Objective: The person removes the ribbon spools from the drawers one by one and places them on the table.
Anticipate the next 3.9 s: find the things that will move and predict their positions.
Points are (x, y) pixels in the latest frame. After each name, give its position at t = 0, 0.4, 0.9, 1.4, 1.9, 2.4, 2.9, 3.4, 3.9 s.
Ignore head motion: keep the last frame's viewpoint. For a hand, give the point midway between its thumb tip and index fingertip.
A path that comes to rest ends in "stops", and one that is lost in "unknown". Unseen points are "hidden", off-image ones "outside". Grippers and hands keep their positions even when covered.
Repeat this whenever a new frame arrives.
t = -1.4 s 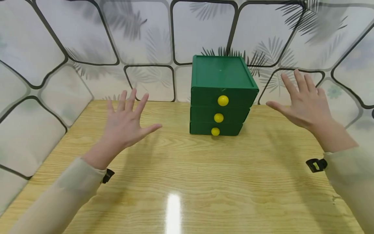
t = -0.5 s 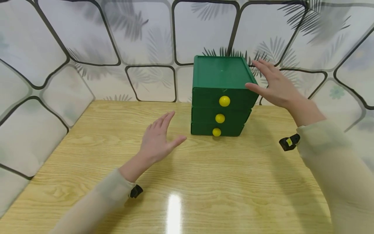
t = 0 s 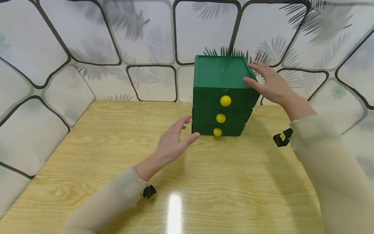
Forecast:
green top drawer with yellow knob: (226, 98) (226, 98) (226, 98) (226, 98) (226, 98) (225, 98) (226, 99) (228, 104) (228, 109)
left hand: (196, 124) (209, 120) (220, 114) (227, 110) (231, 104) (231, 103) (232, 105) (233, 111) (235, 119)

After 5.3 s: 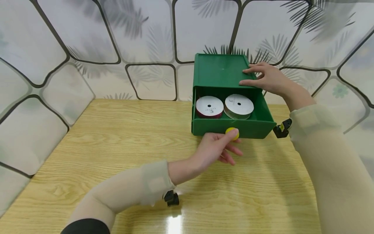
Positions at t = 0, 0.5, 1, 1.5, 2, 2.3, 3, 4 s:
left hand: (240, 138) (239, 140) (218, 144) (189, 136) (180, 105) (186, 93) (210, 94) (216, 111)

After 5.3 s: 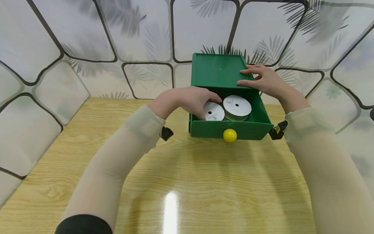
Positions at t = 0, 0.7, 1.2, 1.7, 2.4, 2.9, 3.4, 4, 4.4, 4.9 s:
red ribbon spool: (212, 112) (214, 110) (216, 105) (211, 96) (180, 88) (151, 98) (138, 105) (133, 116) (133, 121) (134, 123)
left hand: (214, 110) (216, 110) (220, 105) (216, 96) (183, 86) (154, 95) (141, 104) (136, 114) (136, 120) (137, 122)

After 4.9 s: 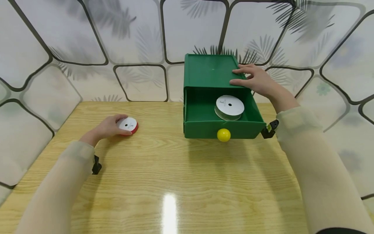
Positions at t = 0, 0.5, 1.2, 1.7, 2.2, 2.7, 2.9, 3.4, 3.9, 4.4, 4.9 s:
left hand: (131, 125) (131, 125) (131, 113) (152, 106) (185, 90) (223, 93) (230, 99) (233, 111) stops

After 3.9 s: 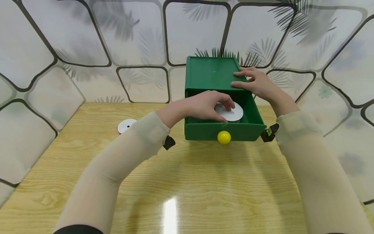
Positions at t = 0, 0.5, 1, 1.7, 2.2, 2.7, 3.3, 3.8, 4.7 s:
cream ribbon spool: (229, 111) (227, 114) (227, 114) (228, 113) (233, 108) (233, 99) (204, 90) (167, 96) (150, 119)
left hand: (230, 115) (233, 113) (232, 115) (231, 113) (237, 107) (238, 97) (207, 87) (169, 95) (153, 117)

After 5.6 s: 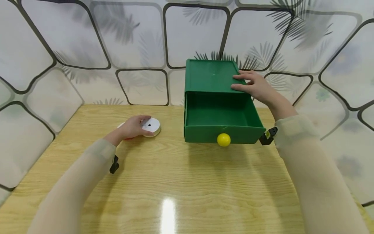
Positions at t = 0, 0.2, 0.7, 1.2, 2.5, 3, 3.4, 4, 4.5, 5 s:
left hand: (152, 125) (153, 125) (152, 125) (149, 122) (192, 161) (216, 160) (226, 154) (230, 146) (229, 142) (227, 135)

